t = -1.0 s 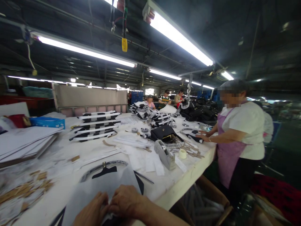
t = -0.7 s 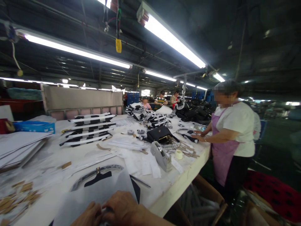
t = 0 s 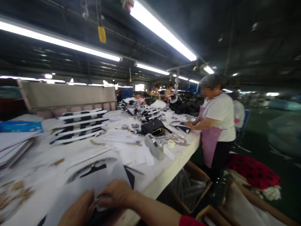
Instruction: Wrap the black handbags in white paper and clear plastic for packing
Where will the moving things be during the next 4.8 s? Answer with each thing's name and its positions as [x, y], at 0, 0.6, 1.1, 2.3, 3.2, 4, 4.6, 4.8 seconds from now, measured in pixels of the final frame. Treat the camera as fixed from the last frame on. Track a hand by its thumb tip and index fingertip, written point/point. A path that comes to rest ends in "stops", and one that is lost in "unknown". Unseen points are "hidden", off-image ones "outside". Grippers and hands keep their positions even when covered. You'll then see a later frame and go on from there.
black handbag with clasp strap: [92, 191] [92, 191] [92, 191] [92, 191] [92, 191] [92, 191] [89, 202] [88, 204]
white wrapping paper sheet: [87, 191] [95, 194] [90, 198] [94, 200] [98, 199] [97, 201] stops
right hand: [100, 208]/[99, 197] [104, 207]/[97, 204] [104, 216]/[101, 204] unknown

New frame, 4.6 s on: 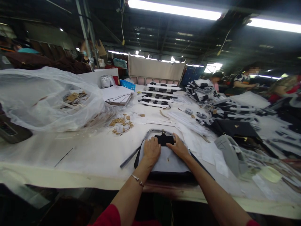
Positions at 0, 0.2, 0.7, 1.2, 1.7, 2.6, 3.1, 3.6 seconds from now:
black handbag with clasp strap: [166, 157] [167, 159] [166, 161] [168, 162] [168, 162] [168, 161] [169, 166] [171, 164]
white wrapping paper sheet: [166, 158] [167, 160] [166, 166] [166, 166] [166, 166] [166, 164] [168, 164] [169, 163]
left hand: [159, 145]/[156, 140] [158, 145]/[155, 139] [153, 149]/[160, 145] [152, 148]/[159, 146] [152, 147]/[159, 146] [153, 146]/[159, 145] [164, 164]/[167, 165] [166, 171]/[171, 171]
right hand: [168, 143]/[172, 134] [172, 144]/[170, 140] [168, 153]/[165, 147] [172, 161]/[167, 160] [174, 165]/[166, 161] [170, 167]/[167, 164] stops

